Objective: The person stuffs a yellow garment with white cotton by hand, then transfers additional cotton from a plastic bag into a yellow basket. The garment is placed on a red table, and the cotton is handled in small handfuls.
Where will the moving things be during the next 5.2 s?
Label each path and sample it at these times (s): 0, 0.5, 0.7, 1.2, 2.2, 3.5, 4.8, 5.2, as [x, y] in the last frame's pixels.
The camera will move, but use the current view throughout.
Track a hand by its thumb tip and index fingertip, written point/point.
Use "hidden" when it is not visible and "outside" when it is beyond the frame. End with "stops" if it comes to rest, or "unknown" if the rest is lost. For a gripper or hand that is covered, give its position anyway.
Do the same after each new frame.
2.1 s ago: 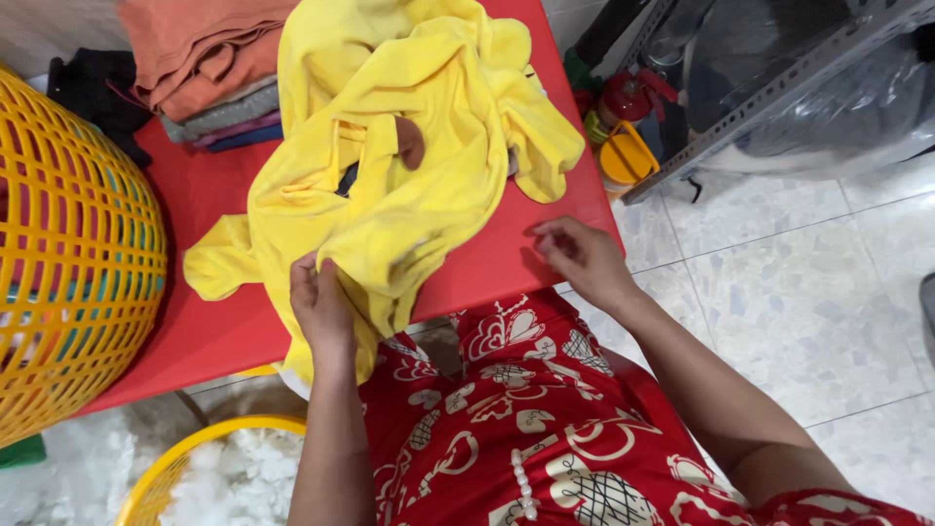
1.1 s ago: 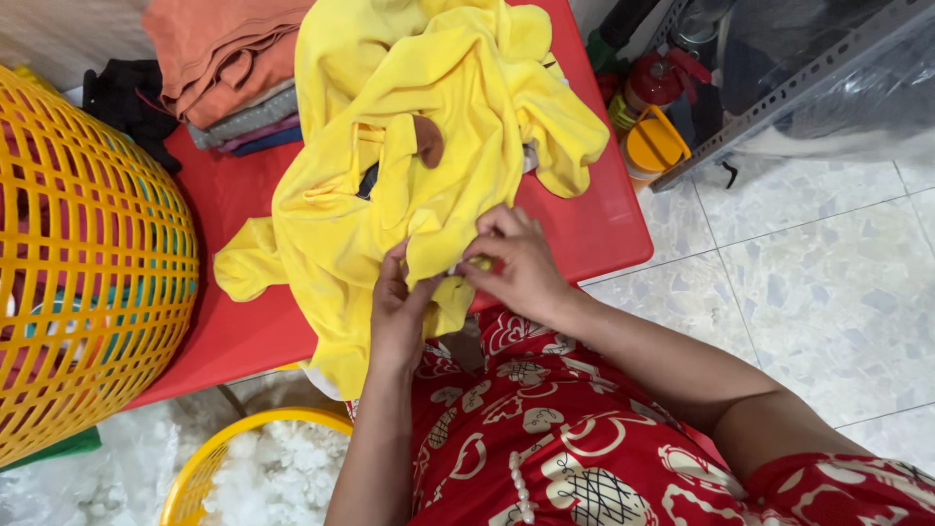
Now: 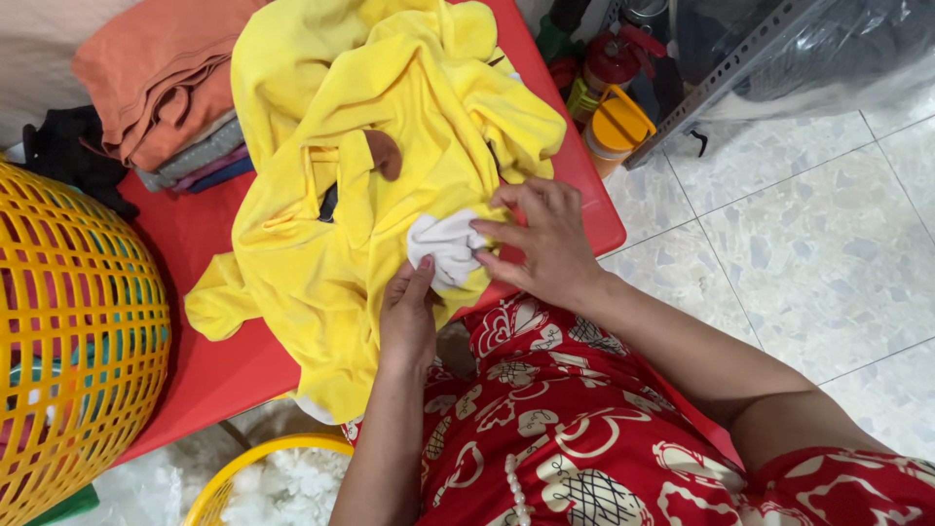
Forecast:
yellow plush garment with white paws: [380, 187] [386, 180] [389, 178] [365, 206] [385, 211] [369, 217] [395, 204] [419, 207]
left hand: [426, 260]/[443, 250] [446, 262]/[453, 249] [446, 262]/[448, 247] [511, 261]/[498, 239] [500, 263]/[503, 250] [444, 253]/[425, 225] [511, 295]/[497, 261] [525, 308]/[512, 250]
right hand: [483, 261]/[479, 232] [582, 159]/[568, 160] [589, 171]/[593, 158] [523, 251]/[538, 243] [539, 238]/[543, 230] [536, 268]/[551, 229] [556, 249]/[541, 190] [594, 245]/[619, 207]

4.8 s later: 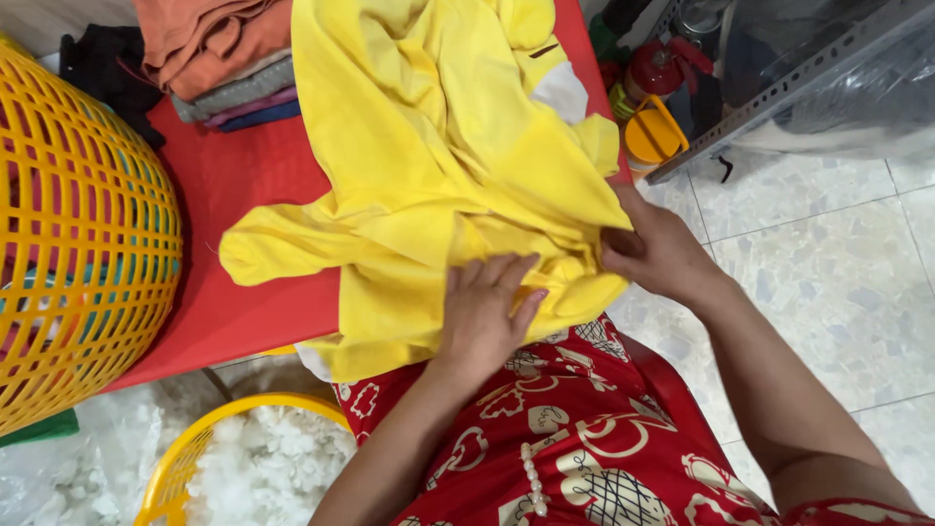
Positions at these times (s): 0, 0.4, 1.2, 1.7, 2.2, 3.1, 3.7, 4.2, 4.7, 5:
yellow plush garment with white paws: [446, 183] [467, 190] [432, 147] [440, 157] [409, 138] [421, 126] [405, 147] [402, 128] [391, 160] [386, 177]
left hand: [551, 294]/[539, 258] [558, 310]/[552, 248] [455, 230]/[439, 173] [468, 233]/[429, 173] [460, 224]/[459, 188] [478, 210]/[444, 122] [440, 222]/[413, 164] [406, 311]/[389, 301] [201, 350]/[213, 340] [246, 376]/[186, 361]
right hand: [601, 255]/[595, 193] [639, 257]/[678, 223] [508, 178]/[510, 117] [548, 236]/[540, 231] [482, 168]/[469, 140] [530, 144]/[505, 98] [501, 224]/[480, 186] [415, 165]/[406, 144] [447, 176]/[424, 125] [462, 161]/[460, 85]

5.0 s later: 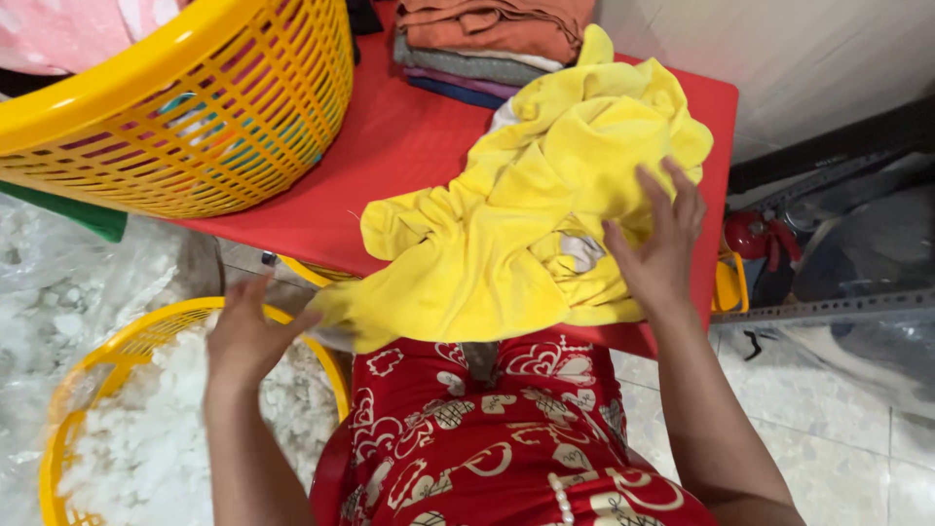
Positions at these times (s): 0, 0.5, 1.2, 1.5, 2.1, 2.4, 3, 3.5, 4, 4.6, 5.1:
yellow plush garment with white paws: [541, 212] [526, 224] [521, 240] [508, 207] [493, 201] [494, 196] [502, 201] [488, 178] [499, 184] [523, 176] [505, 245]
left hand: [322, 314]/[277, 276] [427, 261]/[413, 243] [423, 168]/[412, 168] [324, 106]/[327, 102] [462, 202]/[452, 188] [492, 214]/[478, 181] [462, 128]/[435, 86] [470, 139]/[445, 93] [496, 128]/[481, 82] [504, 114]/[501, 69] [458, 233]/[454, 165]
right hand: [606, 229]/[640, 176] [620, 278]/[622, 266] [657, 205]/[661, 193] [728, 94]/[735, 76] [584, 198]/[588, 181] [584, 128]/[571, 127] [502, 159]/[510, 131] [519, 160]/[566, 84] [534, 203]/[539, 161] [561, 163]/[564, 112] [509, 229]/[488, 207]

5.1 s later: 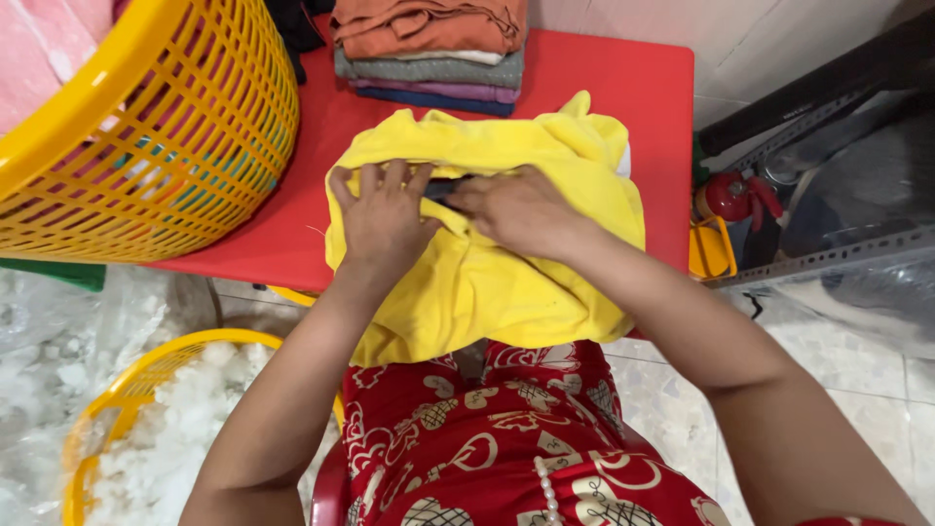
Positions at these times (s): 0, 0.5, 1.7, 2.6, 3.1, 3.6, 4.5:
yellow plush garment with white paws: [482, 241] [465, 233] [460, 214] [454, 222] [462, 230] [462, 229] [439, 211]
left hand: [435, 232]/[423, 164] [387, 238]/[375, 190] [394, 183]/[366, 148] [398, 220]/[406, 210] [413, 222]/[417, 194] [429, 201]/[420, 162] [395, 152]/[374, 138]
right hand: [483, 224]/[462, 203] [445, 194]/[427, 176] [437, 186]/[417, 173] [446, 187]/[435, 173] [442, 189]/[424, 149] [461, 181]/[444, 132] [464, 223]/[469, 187]

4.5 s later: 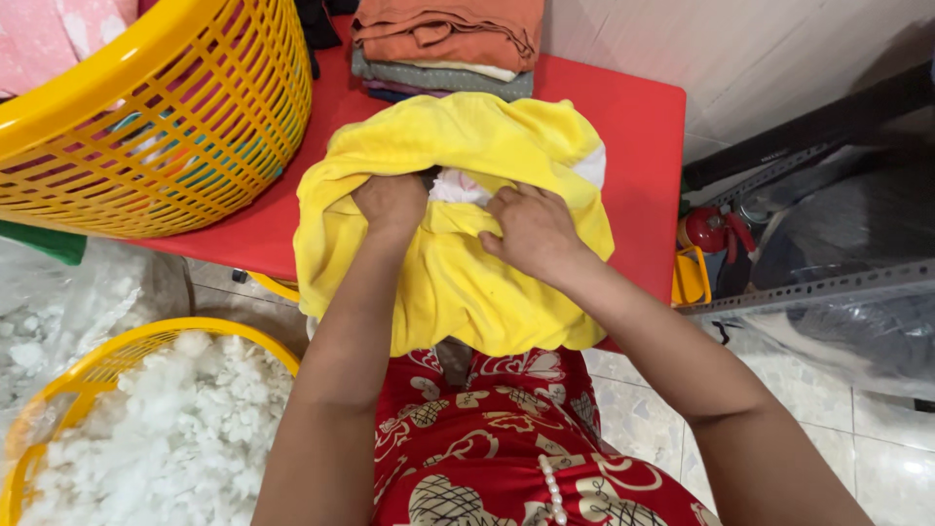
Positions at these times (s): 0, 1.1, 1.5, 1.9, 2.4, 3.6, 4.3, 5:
yellow plush garment with white paws: [460, 226] [523, 237] [522, 243] [524, 239] [505, 241] [507, 245] [508, 241] [486, 246]
left hand: [423, 164]/[402, 147] [563, 245]/[557, 201] [549, 240]/[555, 206] [552, 241]/[541, 226] [511, 234]/[512, 200] [533, 219]/[509, 158] [541, 222]/[505, 155] [463, 246]/[451, 212]
right hand: [487, 242]/[495, 207] [668, 234]/[686, 202] [597, 241]/[602, 219] [612, 220]/[623, 204] [541, 188]/[559, 171] [563, 205]/[556, 186] [574, 218]/[565, 206] [577, 231]/[574, 223]

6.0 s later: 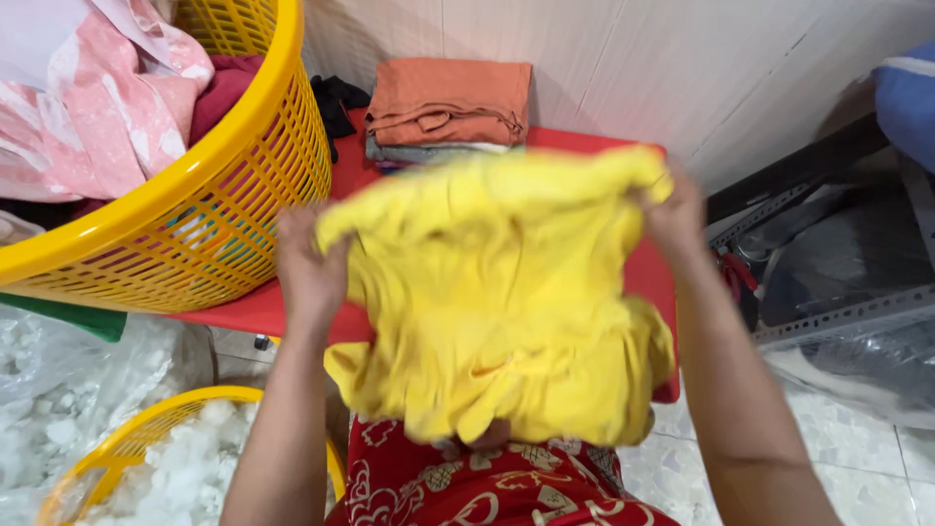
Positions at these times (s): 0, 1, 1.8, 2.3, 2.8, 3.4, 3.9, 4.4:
yellow plush garment with white paws: [497, 292] [479, 324] [524, 253] [549, 212] [527, 220] [561, 261] [564, 275] [529, 260]
left hand: [349, 238]/[335, 215] [409, 314]/[410, 285] [488, 260]/[425, 175] [380, 242]/[377, 237] [414, 263]/[374, 230] [415, 333]/[408, 313] [396, 354]/[380, 338] [297, 327]/[271, 315]
right hand: [627, 191]/[635, 165] [583, 255]/[581, 232] [624, 123]/[628, 96] unknown

